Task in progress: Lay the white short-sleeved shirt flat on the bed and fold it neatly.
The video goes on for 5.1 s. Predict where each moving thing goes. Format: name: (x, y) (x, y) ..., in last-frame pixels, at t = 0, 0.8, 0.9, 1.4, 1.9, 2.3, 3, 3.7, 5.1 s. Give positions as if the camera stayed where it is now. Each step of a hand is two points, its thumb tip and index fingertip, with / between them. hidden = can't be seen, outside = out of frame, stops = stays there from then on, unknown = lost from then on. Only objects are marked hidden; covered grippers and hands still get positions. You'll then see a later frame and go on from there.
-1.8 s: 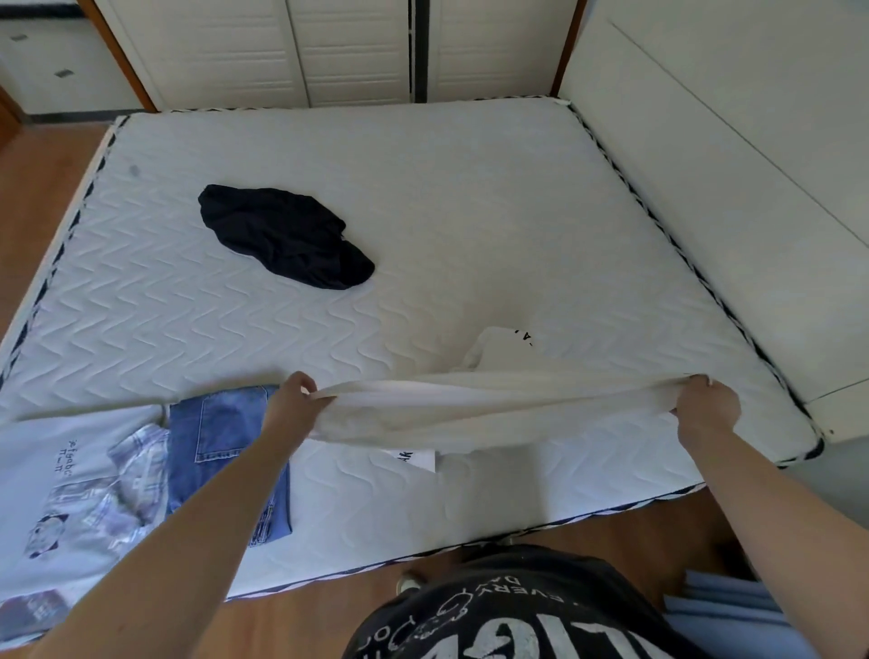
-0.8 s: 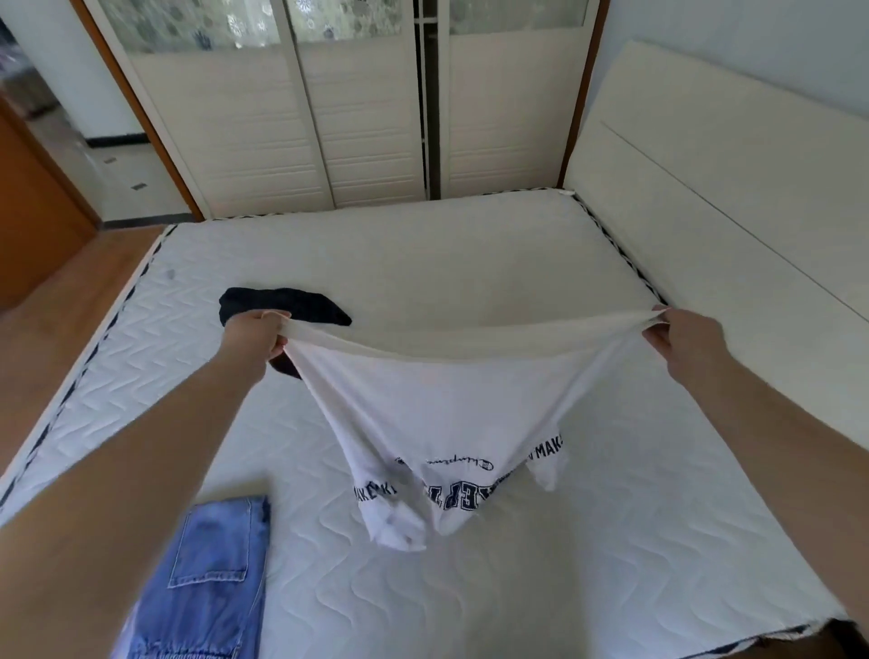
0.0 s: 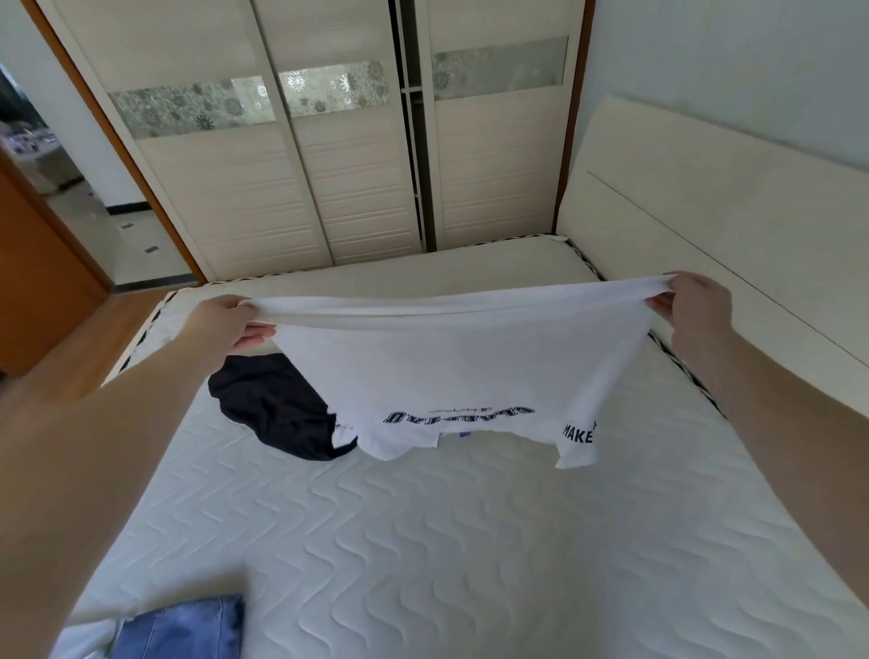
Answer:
white short-sleeved shirt with black lettering: (459, 367) (467, 306) (466, 300) (474, 408) (476, 538) (470, 574) (467, 577) (470, 577) (449, 549)
left hand: (248, 307)/(254, 302) (297, 226)/(304, 216) (290, 229)/(300, 217) (313, 424)/(318, 427) outside outside outside (353, 641)/(351, 621) (314, 531)/(312, 546)
right hand: (673, 286)/(664, 279) (643, 215)/(643, 210) (644, 218)/(640, 210) (640, 420)/(633, 413) (668, 644)/(663, 629) outside outside (491, 610)/(493, 590) (388, 479)/(390, 457)

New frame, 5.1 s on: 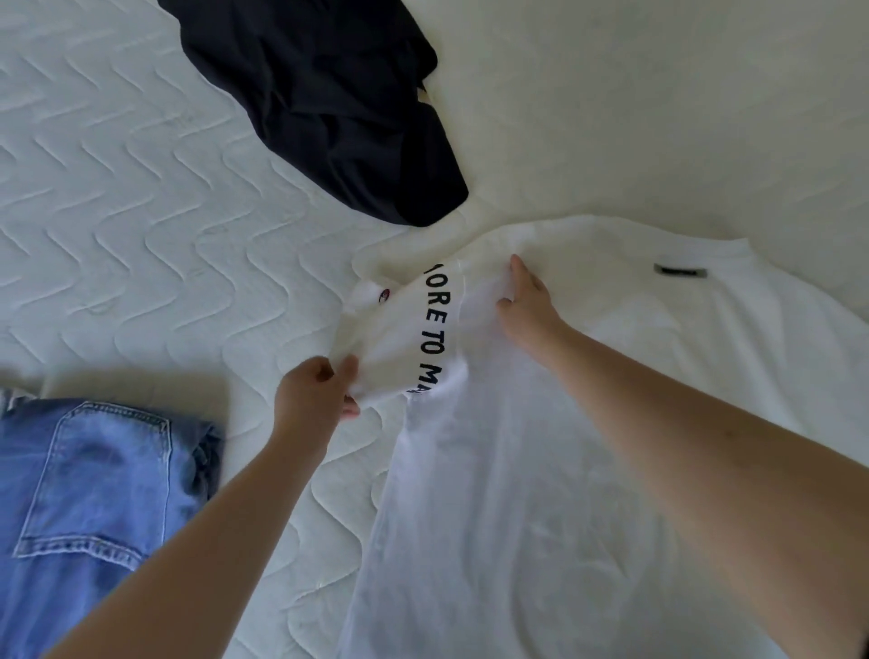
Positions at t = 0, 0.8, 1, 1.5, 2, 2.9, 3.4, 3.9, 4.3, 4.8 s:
white short-sleeved shirt with black lettering: (611, 476) (611, 478) (611, 478) (613, 475) (604, 487) (633, 493) (636, 489) (635, 481) (631, 464) (624, 544)
left hand: (353, 359)/(347, 387) (368, 286)/(369, 295) (313, 265)/(316, 280) (334, 271)/(332, 272) (354, 355)/(339, 367) (381, 368)/(366, 358) (379, 422)/(376, 426) (407, 426)/(396, 387) (424, 442)/(407, 391) (588, 488)/(599, 427)
right hand: (507, 300)/(516, 254) (513, 312)/(513, 259) (513, 314)/(510, 260) (510, 315)/(507, 262) (505, 314)/(505, 262) (440, 430)/(420, 413) (432, 447)/(415, 404) (445, 419)/(431, 367) (494, 411)/(494, 362) (762, 519)/(785, 460)

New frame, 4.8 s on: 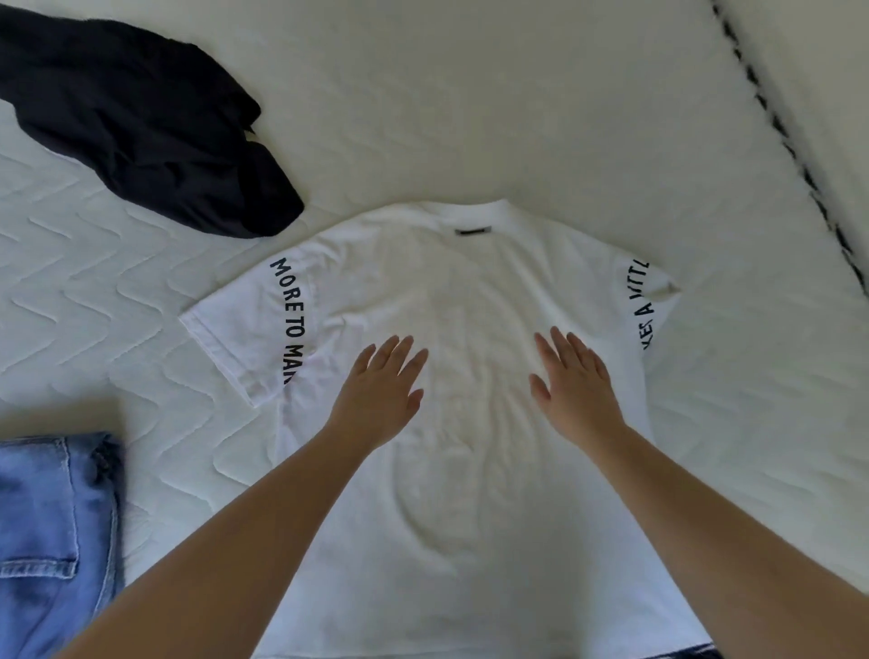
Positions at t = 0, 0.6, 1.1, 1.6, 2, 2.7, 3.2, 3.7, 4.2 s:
white short-sleeved shirt with black lettering: (468, 428) (519, 432) (529, 415) (546, 404) (549, 395) (545, 389) (529, 394) (542, 388) (538, 391)
left hand: (421, 387)/(422, 344) (590, 356)/(605, 320) (599, 349)/(619, 309) (600, 352)/(620, 306) (643, 287)/(646, 266) (616, 272)/(623, 265) (624, 275)/(626, 276) (637, 254)/(623, 264) (657, 237)/(634, 246)
right hand: (534, 373)/(542, 332) (667, 339)/(681, 321) (653, 287)/(650, 294) (700, 296)/(713, 301) (689, 333)/(708, 325) (728, 306)/(702, 311) (652, 326)/(658, 328) (703, 323)/(697, 320) (677, 348)/(677, 329)

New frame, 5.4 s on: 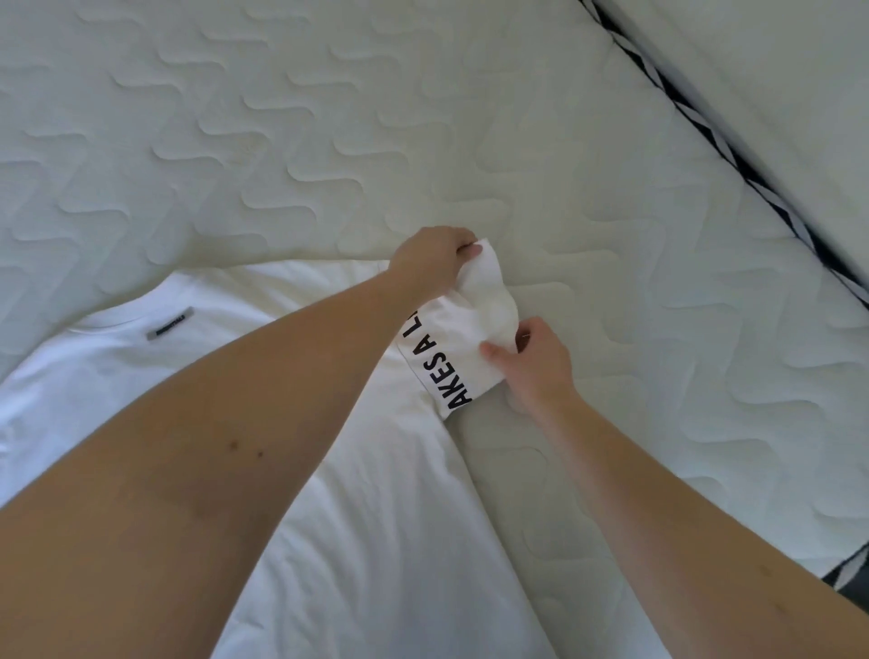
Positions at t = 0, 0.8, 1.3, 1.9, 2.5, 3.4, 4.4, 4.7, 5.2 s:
white short-sleeved shirt with black lettering: (312, 523) (301, 514) (302, 507) (306, 515) (319, 531) (236, 591) (204, 570) (213, 558) (233, 543)
left hand: (472, 243)/(462, 259) (430, 280)/(432, 264) (425, 249)/(423, 248) (488, 282)/(476, 271) (491, 274)/(520, 266) (308, 349)/(299, 341) (185, 343)/(189, 324) (197, 274)/(179, 282) (223, 266)/(203, 246)
right hand: (485, 344)/(507, 341) (493, 259)/(494, 267) (524, 271)/(544, 260) (492, 381)/(486, 365) (472, 389)/(503, 369) (388, 415)/(371, 372) (262, 453)/(274, 409) (288, 333)/(304, 294) (315, 262)/(317, 266)

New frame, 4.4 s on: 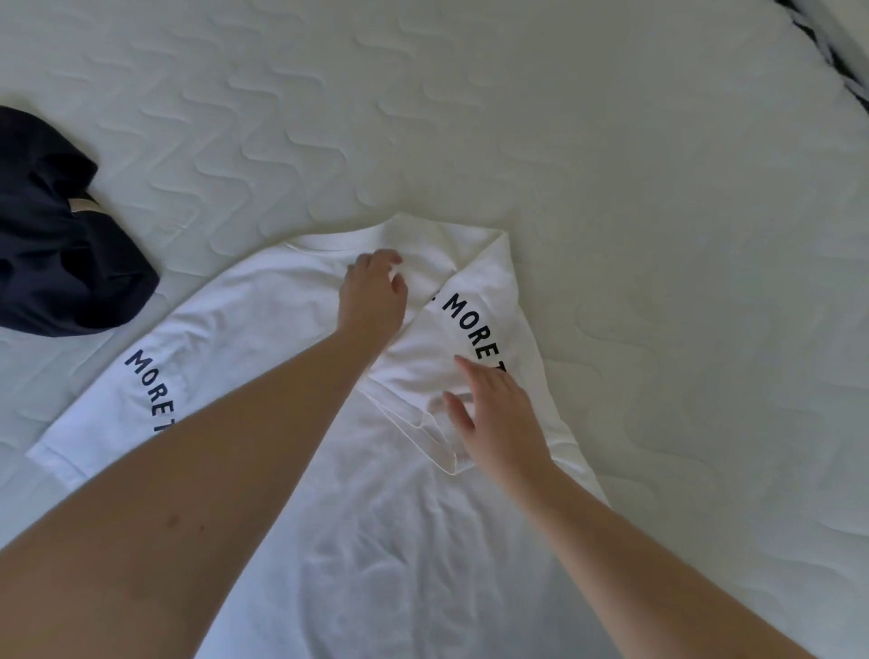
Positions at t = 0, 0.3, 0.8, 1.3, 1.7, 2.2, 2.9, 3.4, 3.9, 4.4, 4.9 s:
white short-sleeved shirt with black lettering: (373, 489) (375, 481) (381, 476) (387, 468) (386, 468) (407, 463) (417, 462) (414, 456) (394, 475) (403, 516) (395, 509)
left hand: (392, 277)/(394, 262) (411, 219)/(384, 224) (424, 219)/(404, 198) (432, 208)/(424, 200) (418, 202)/(416, 207) (505, 241)/(488, 250) (534, 227)/(521, 244) (482, 220)/(470, 221) (441, 294)/(438, 280) (494, 370)/(476, 391) (571, 475)/(559, 462)
right hand: (448, 394)/(460, 358) (491, 290)/(508, 259) (513, 233)/(513, 237) (492, 226)/(506, 215) (524, 209)/(519, 219) (541, 252)/(540, 253) (523, 296)/(525, 277) (489, 364)/(527, 297) (537, 434)/(561, 393) (556, 509)/(578, 495) (602, 589)/(611, 604)

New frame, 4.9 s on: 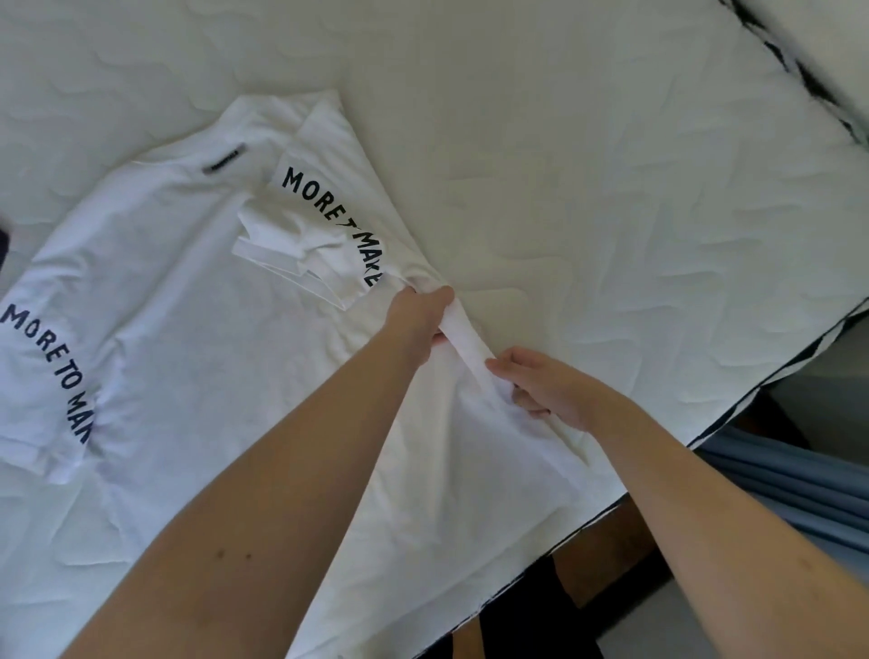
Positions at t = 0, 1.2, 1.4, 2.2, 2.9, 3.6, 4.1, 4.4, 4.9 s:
white short-sleeved shirt with black lettering: (299, 360) (284, 399) (292, 401) (304, 412) (278, 414) (278, 411) (277, 395) (278, 391) (277, 398)
left hand: (449, 294)/(443, 292) (464, 404)/(469, 413) (487, 458)/(480, 449) (470, 515)/(469, 523) (442, 495)/(425, 524) (306, 332)/(312, 311) (312, 295)/(315, 302) (343, 296)/(343, 302) (295, 305)/(296, 311)
right hand: (485, 366)/(498, 377) (515, 525)/(527, 477) (539, 524)/(536, 496) (537, 527)/(542, 532) (520, 510)/(525, 485) (411, 405)/(416, 365) (416, 390)/(415, 358) (414, 396)/(414, 362) (413, 387)/(423, 347)

